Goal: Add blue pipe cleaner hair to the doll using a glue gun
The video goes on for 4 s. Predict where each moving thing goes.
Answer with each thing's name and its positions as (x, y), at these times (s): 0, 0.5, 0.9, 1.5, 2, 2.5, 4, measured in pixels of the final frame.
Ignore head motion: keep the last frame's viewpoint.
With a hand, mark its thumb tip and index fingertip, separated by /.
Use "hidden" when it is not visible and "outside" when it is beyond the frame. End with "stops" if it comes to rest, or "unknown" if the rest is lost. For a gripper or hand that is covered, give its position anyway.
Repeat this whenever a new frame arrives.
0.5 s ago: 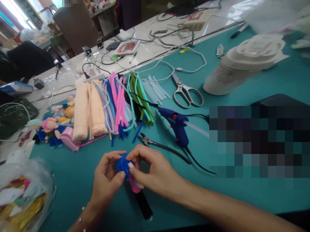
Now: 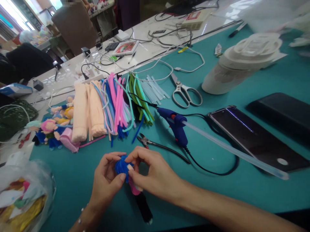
blue-haired doll with pink top: (134, 186) (134, 186) (135, 185) (137, 186) (137, 185) (137, 186) (114, 171)
left hand: (125, 171)/(119, 160) (126, 172)/(121, 161) (124, 171)/(121, 159) (127, 172)/(122, 160) (128, 173)/(123, 161) (128, 173)/(123, 161) (113, 155)/(112, 147)
right hand: (131, 167)/(127, 167) (132, 167)/(127, 167) (132, 166)/(129, 164) (134, 166)/(131, 165) (135, 167)/(131, 165) (133, 166)/(131, 164) (133, 148)/(125, 155)

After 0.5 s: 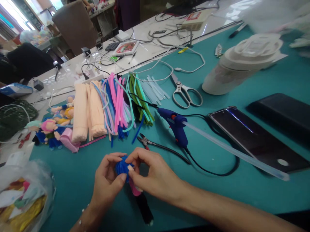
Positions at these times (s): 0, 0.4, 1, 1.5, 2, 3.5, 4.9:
blue-haired doll with pink top: (134, 187) (136, 185) (137, 187) (137, 186) (138, 186) (114, 171) (110, 161)
left hand: (126, 172)/(121, 162) (124, 172)/(121, 160) (127, 172)/(122, 161) (128, 174)/(123, 162) (128, 173)/(123, 161) (113, 155)/(112, 147) (124, 170)/(125, 175)
right hand: (132, 168)/(127, 167) (132, 166)/(129, 164) (134, 167)/(131, 165) (135, 167)/(132, 166) (133, 167)/(131, 165) (134, 148)/(125, 156) (126, 171)/(125, 180)

